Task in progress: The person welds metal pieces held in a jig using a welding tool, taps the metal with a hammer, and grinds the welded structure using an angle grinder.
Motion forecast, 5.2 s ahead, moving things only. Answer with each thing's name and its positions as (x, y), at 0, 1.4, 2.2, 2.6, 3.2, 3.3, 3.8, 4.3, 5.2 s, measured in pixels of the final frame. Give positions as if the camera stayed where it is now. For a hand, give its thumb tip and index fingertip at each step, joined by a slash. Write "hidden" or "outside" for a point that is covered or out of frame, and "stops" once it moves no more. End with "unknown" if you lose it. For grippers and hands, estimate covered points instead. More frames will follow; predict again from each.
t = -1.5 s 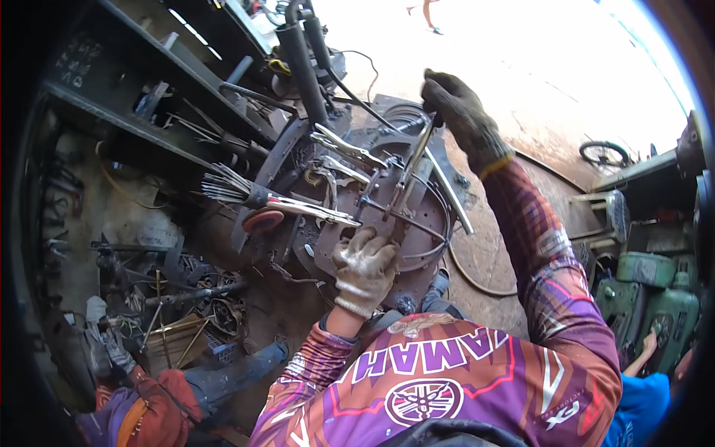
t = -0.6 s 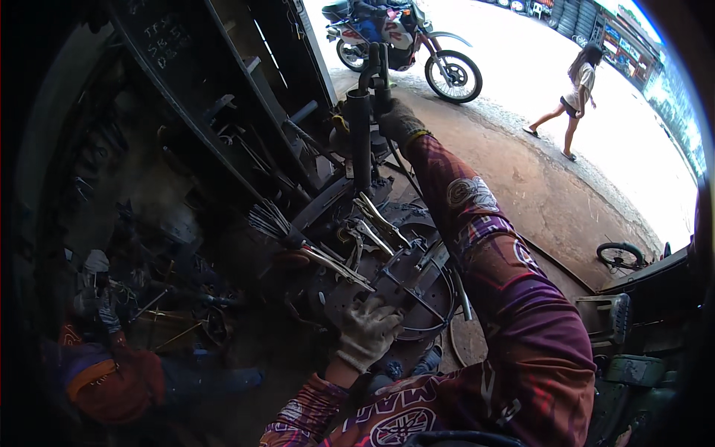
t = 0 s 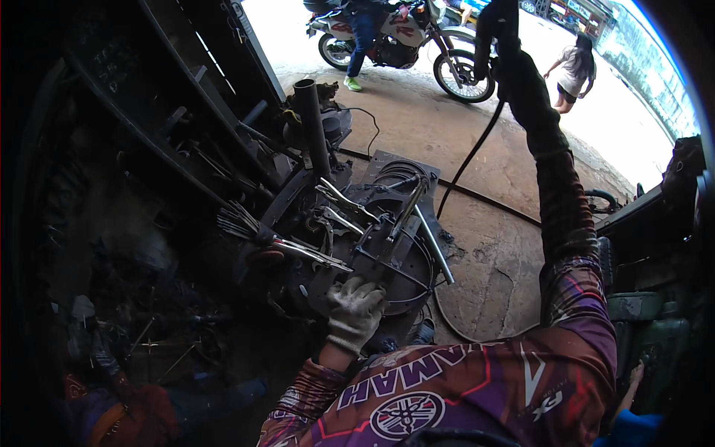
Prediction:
welding electrode holder with rod: (502, 25) (514, 326) (516, 328) (512, 328) (513, 323) stops
right hand: (503, 67)/(506, 54) (509, 346)/(525, 324) (508, 348)/(530, 317) (505, 349)/(527, 320) (513, 343)/(530, 316) stops

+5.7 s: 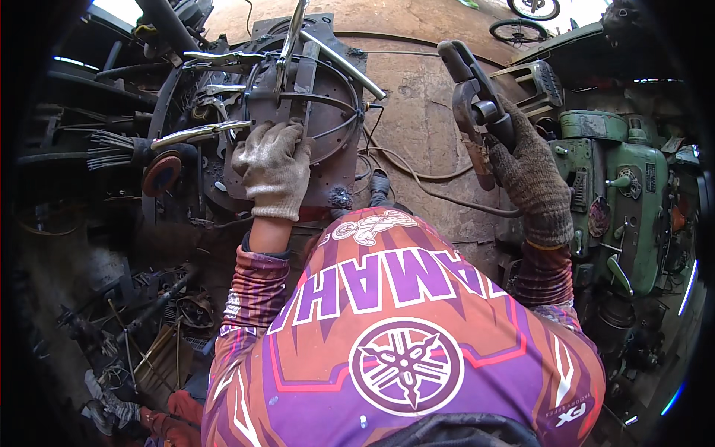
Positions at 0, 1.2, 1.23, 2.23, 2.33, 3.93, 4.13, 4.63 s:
welding electrode holder with rod: (476, 105) (460, 107) (462, 107) (494, 113) (488, 115) (489, 211) (480, 231) (449, 243)
left hand: (306, 141)/(298, 131) (307, 141)/(298, 131) (307, 141)/(298, 131) (306, 141)/(299, 129) (306, 141)/(298, 130) (307, 141)/(302, 131) (304, 141)/(296, 129) (277, 148)/(266, 136)
right hand: (486, 138)/(496, 102) (470, 140)/(484, 103) (471, 140)/(485, 103) (497, 147)/(505, 112) (495, 148)/(503, 112) (470, 217)/(480, 195) (462, 231)/(467, 215) (430, 243)/(434, 231)

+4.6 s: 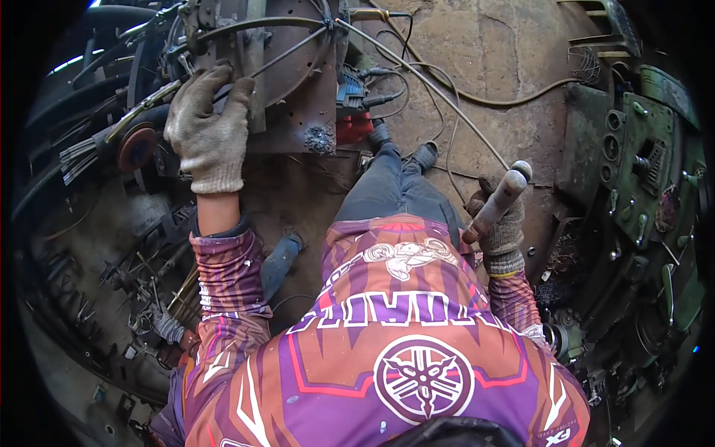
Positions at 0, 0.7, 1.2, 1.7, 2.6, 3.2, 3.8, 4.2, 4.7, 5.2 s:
welding electrode holder with rod: (499, 201) (489, 214) (490, 231) (486, 234) (485, 235) (501, 233) (523, 211) (522, 196) (520, 211) (517, 218)
left hand: (243, 82)/(225, 73) (238, 84)/(216, 72) (257, 79)/(237, 66) (261, 81)/(242, 66) (261, 81)/(241, 67) (263, 80)/(241, 65) (267, 76)/(242, 63) (270, 75)/(248, 61) stops
right hand: (475, 197)/(482, 180) (458, 211)/(474, 188) (453, 229)/(471, 205) (496, 218)/(467, 206) (484, 216)/(468, 206) (468, 222)/(476, 205) (506, 203)/(494, 173) (470, 181)/(485, 161) (468, 199)/(481, 182) (465, 214)/(472, 201)

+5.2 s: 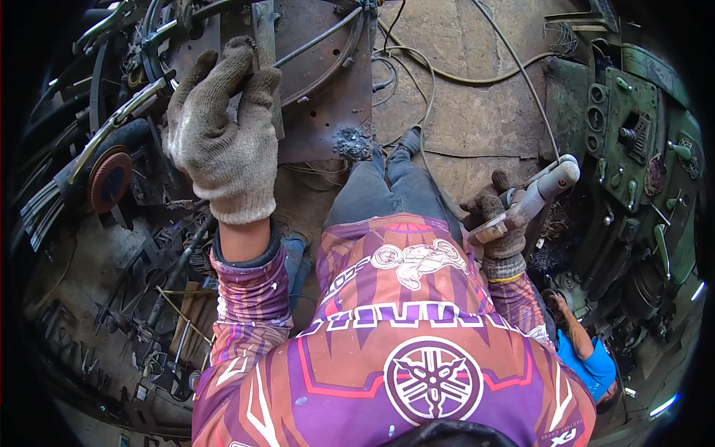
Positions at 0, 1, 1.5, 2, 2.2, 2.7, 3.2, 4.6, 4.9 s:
welding electrode holder with rod: (528, 202) (513, 219) stops
left hand: (272, 73)/(248, 53) (262, 76)/(239, 57) (263, 76)/(241, 56) (254, 79)/(236, 74) (261, 76)/(240, 62) stops
right hand: (477, 203)/(483, 189) (488, 214)/(485, 196) (507, 206)/(484, 194) (505, 209)/(486, 195) (480, 209)/(489, 189) (480, 216)/(487, 193) (480, 215)/(484, 193) (485, 213)/(486, 193) (490, 208)/(485, 194)

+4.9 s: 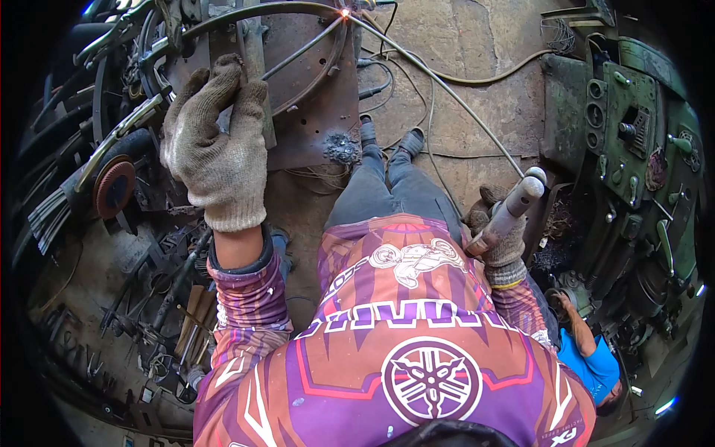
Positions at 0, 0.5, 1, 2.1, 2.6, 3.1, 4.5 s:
welding electrode holder with rod: (507, 212) (506, 210) (508, 211) (504, 208) (524, 202) (544, 153) (541, 60)
left hand: (254, 87)/(234, 71) (252, 90)/(233, 75) (253, 88)/(234, 73) (228, 120)/(222, 105) (262, 85)/(246, 78) (263, 84)/(250, 72) (260, 92)/(266, 63)
right hand: (485, 207)/(480, 193) (474, 214)/(486, 186) (473, 211)/(489, 181) (476, 206)/(493, 177) (486, 201)/(516, 166) (508, 160)/(518, 115) (524, 75)/(516, 43)

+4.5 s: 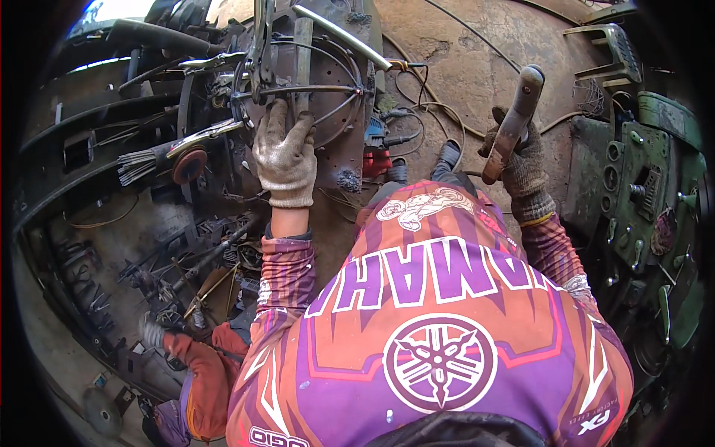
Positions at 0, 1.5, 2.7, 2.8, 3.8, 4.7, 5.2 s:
welding electrode holder with rod: (515, 123) hidden outside (154, 5) hidden hidden hidden
left hand: (305, 133)/(310, 116) (317, 128)/(300, 117) (313, 135)/(302, 126) (309, 130)/(298, 123) (287, 173)/(280, 169) (268, 138)/(270, 130) (275, 135)/(275, 126)

